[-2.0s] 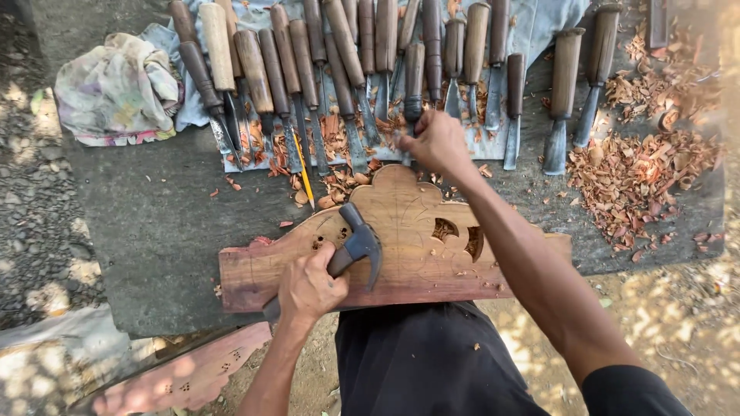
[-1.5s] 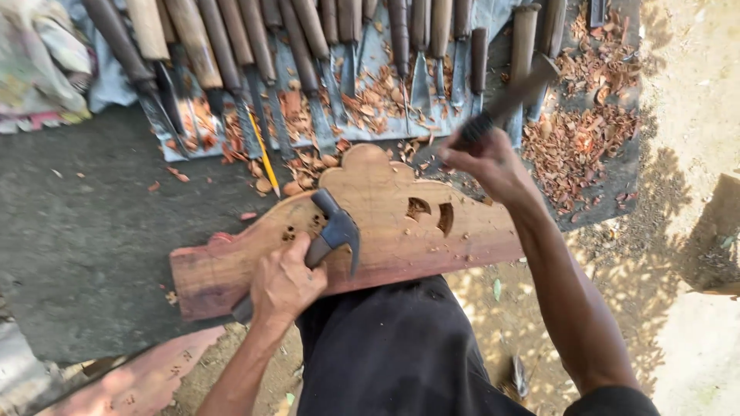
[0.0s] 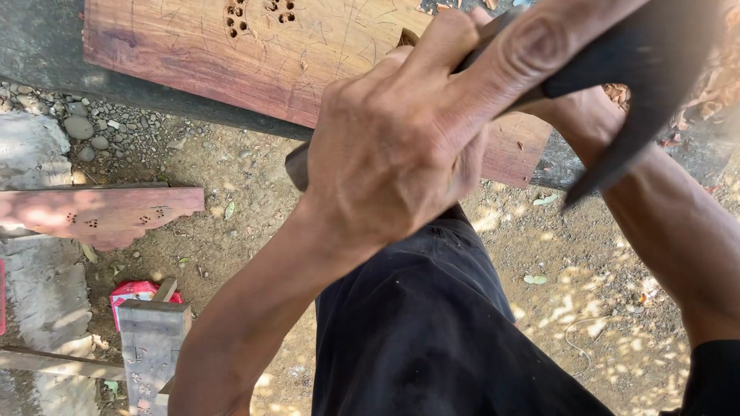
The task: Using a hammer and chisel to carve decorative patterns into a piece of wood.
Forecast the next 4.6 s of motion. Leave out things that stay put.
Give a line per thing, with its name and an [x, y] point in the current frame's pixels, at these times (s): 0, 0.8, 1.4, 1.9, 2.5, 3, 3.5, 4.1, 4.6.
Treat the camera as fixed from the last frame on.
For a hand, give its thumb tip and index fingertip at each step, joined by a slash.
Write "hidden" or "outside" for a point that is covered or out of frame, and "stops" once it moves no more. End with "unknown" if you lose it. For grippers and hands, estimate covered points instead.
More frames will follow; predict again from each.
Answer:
claw hammer: [578, 67] [536, 57] [560, 42] [564, 70] [538, 60] [399, 29] [349, 40] [343, 44] [461, 58]
left hand: [472, 95]/[534, 25] [458, 53]/[568, 15] [452, 77]/[536, 3] [473, 77]/[561, 20] [468, 66]/[560, 10] [382, 65]/outside [345, 75]/outside [347, 79]/outside [432, 87]/[464, 8]
right hand: [474, 65]/[471, 55] [468, 79]/[466, 71] [479, 72]/[478, 66] [487, 83]/[486, 74] [486, 64]/[484, 65] [451, 20]/[461, 32] unknown

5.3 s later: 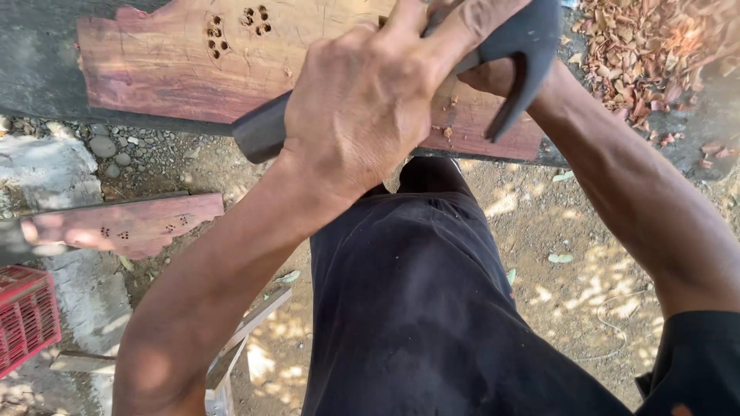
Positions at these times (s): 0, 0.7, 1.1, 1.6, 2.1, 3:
claw hammer: [468, 55] [460, 21] [432, 24] [446, 28] [473, 19] [473, 52]
chisel with black-banded handle: hidden [457, 66] hidden hidden hidden [489, 69]
left hand: [436, 34]/outside [412, 38]/outside [397, 66]/outside [423, 43]/outside [429, 12]/outside [444, 53]/outside
right hand: [446, 39]/[452, 45] [454, 28]/[450, 29] [457, 34]/[462, 38] [454, 34]/[459, 31] [463, 74]/[464, 65] [450, 54]/[450, 25]

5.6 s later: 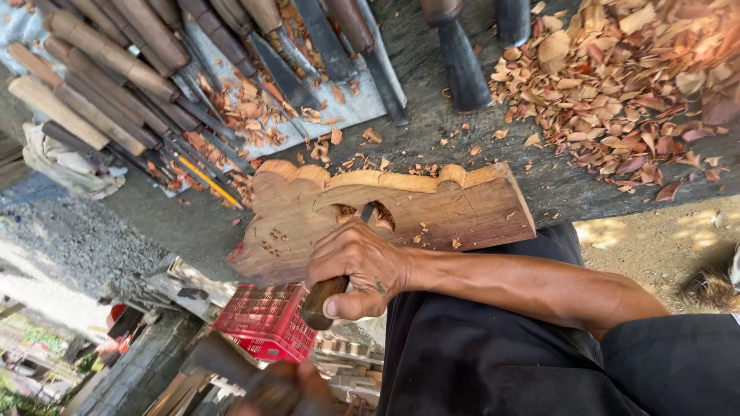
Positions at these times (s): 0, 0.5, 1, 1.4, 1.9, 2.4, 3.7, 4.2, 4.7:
claw hammer: hidden [243, 398] [289, 310] [288, 267] [267, 303] [241, 346] [301, 270] [301, 268] [269, 299]
chisel with black-banded handle: [338, 272] [342, 279] [360, 265] [370, 305] [355, 286] [363, 285] [483, 274] [466, 295] [358, 333]
right hand: [331, 312]/[325, 291] [324, 284]/[343, 284] [321, 306]/[341, 291] [331, 335]/[351, 325] [334, 309]/[354, 303] [352, 281]/[371, 281] [432, 284]/[443, 242] [422, 317]/[424, 263] [319, 371]/[348, 357]

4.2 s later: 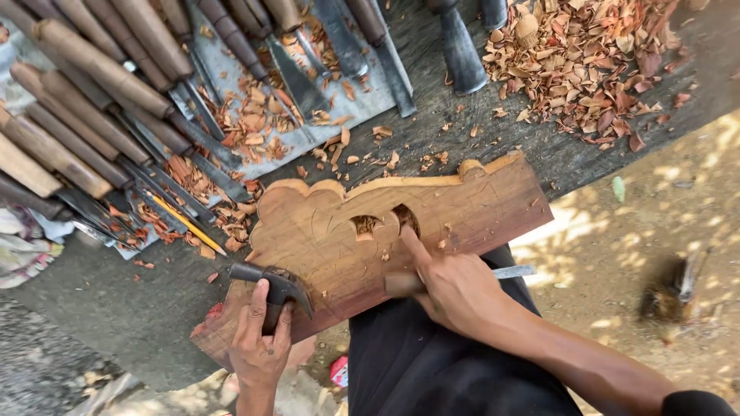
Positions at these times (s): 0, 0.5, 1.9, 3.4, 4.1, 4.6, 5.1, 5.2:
claw hammer: [275, 298] [249, 317] [278, 290] [309, 351] [307, 331] [306, 317] [83, 403] outside
chisel with black-banded handle: [451, 278] [380, 297] [435, 43] stops
chisel with reddish-brown handle: [382, 46] [382, 46] [286, 133] [390, 258] [386, 255] [369, 261] [353, 267] [358, 250]
left hand: [287, 309]/[262, 279] [286, 329]/[224, 280] [294, 309]/[260, 272] [351, 343]/[308, 346] [322, 364]/[295, 342] [327, 330]/[299, 285] unknown
right hand: [420, 301]/[413, 241] [352, 325]/[370, 326] [336, 156]/[296, 140] [387, 245]/[397, 261] [386, 237]/[399, 253] [369, 197]/[380, 231] [334, 265]/[355, 283] [342, 244]/[366, 265]

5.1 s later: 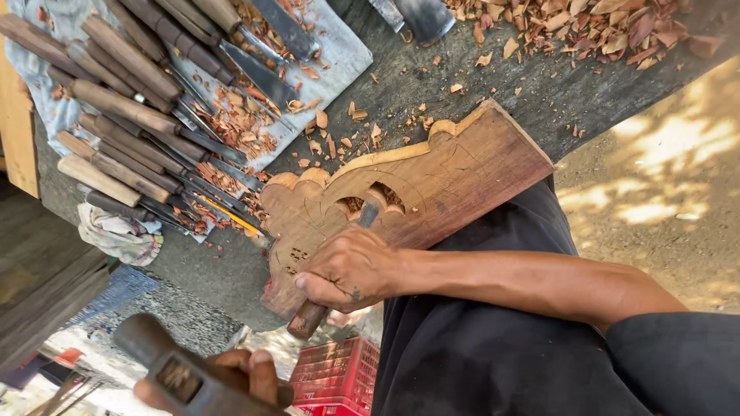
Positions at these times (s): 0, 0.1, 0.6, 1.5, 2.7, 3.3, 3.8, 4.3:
claw hammer: [186, 378] [153, 395] [298, 340] [248, 391] [247, 296] [236, 297] stops
carved wooden panel: [387, 208] [387, 208] [387, 208] [387, 208] [387, 208] [357, 198] [632, 181] [420, 198]
chisel with reddish-brown handle: [335, 272] [335, 257] [341, 263] [345, 269] outside outside stops
right hand: [303, 283]/[335, 287] [306, 265]/[341, 271] [323, 244]/[352, 248] [340, 252]/[342, 264] [212, 116]/[169, 41] [435, 212]/[486, 159] outside [529, 232]/[608, 194]

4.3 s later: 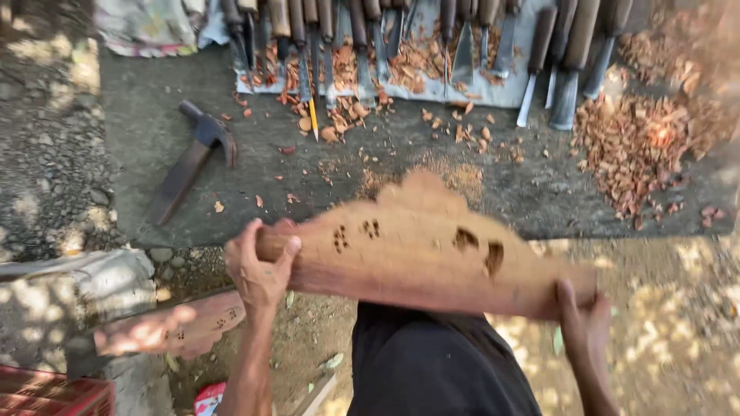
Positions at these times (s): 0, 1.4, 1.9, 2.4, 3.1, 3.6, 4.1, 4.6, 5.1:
carved wooden panel: [422, 252] [501, 241] [500, 229] [498, 215] [461, 247] [447, 217] [442, 219] [441, 247] [433, 216]
yellow pencil: [313, 118] [313, 118] [214, 189] [241, 213] [407, 45] stops
left hand: [302, 248]/[264, 225] [295, 138]/[288, 115] [263, 150]/[263, 143] [247, 222]/[246, 203] [341, 62]/[336, 66] [307, 246]/[318, 193] [311, 251]/[317, 205] [411, 196]/[372, 158] [331, 191]/[289, 159]
right hand: [560, 278]/[587, 288] [618, 234]/[615, 239] unknown

